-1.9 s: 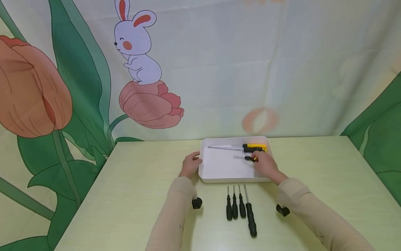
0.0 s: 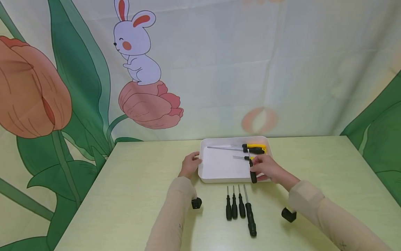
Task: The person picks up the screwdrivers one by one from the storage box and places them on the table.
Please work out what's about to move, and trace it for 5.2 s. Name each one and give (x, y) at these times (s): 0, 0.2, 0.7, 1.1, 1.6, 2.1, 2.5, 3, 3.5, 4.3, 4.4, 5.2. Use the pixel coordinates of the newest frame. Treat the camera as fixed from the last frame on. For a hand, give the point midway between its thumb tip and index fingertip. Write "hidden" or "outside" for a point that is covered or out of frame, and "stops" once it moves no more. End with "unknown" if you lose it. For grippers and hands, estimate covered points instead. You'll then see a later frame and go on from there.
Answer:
small black screwdriver: (252, 169) (252, 172) (253, 179) (255, 184) (256, 190) (257, 197) (256, 199) (255, 201) stops
right hand: (241, 162) (241, 165) (242, 171) (243, 175) (244, 180) (245, 186) (245, 189) (244, 191) stops

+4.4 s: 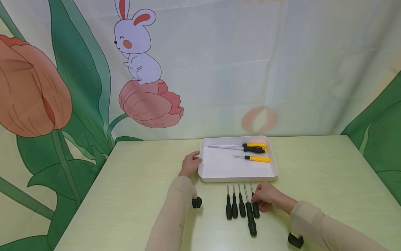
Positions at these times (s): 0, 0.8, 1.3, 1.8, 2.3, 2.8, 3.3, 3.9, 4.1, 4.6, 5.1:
right hand: (243, 192) (243, 192) (245, 188) (246, 180) (246, 172) (245, 164) (244, 158) (242, 154) stops

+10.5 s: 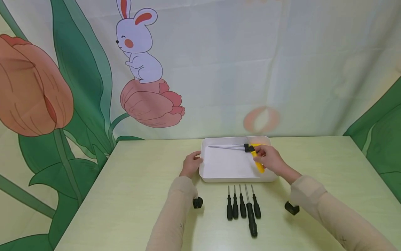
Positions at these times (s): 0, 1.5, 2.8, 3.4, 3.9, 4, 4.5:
yellow-handled screwdriver: (256, 157) (257, 172) (260, 188) (264, 195) (265, 199) (265, 199) (266, 203)
right hand: (244, 151) (245, 167) (248, 182) (252, 187) (253, 191) (253, 192) (254, 195)

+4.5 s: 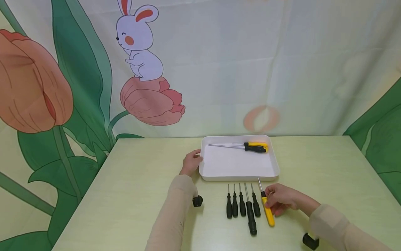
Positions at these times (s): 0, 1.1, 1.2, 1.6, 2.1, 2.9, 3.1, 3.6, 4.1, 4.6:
right hand: (253, 194) (253, 196) (253, 196) (252, 195) (252, 195) (255, 195) (255, 194) (257, 189) (258, 182) (255, 174)

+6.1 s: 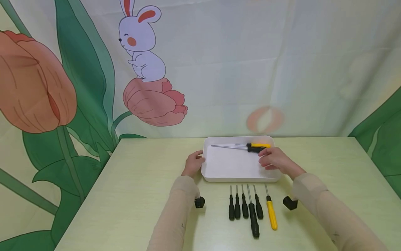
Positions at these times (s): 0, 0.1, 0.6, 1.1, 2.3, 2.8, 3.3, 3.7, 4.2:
long black screwdriver: (245, 149) (245, 149) (245, 149) (245, 148) (245, 150) (245, 150) (246, 153) (245, 155) (246, 159)

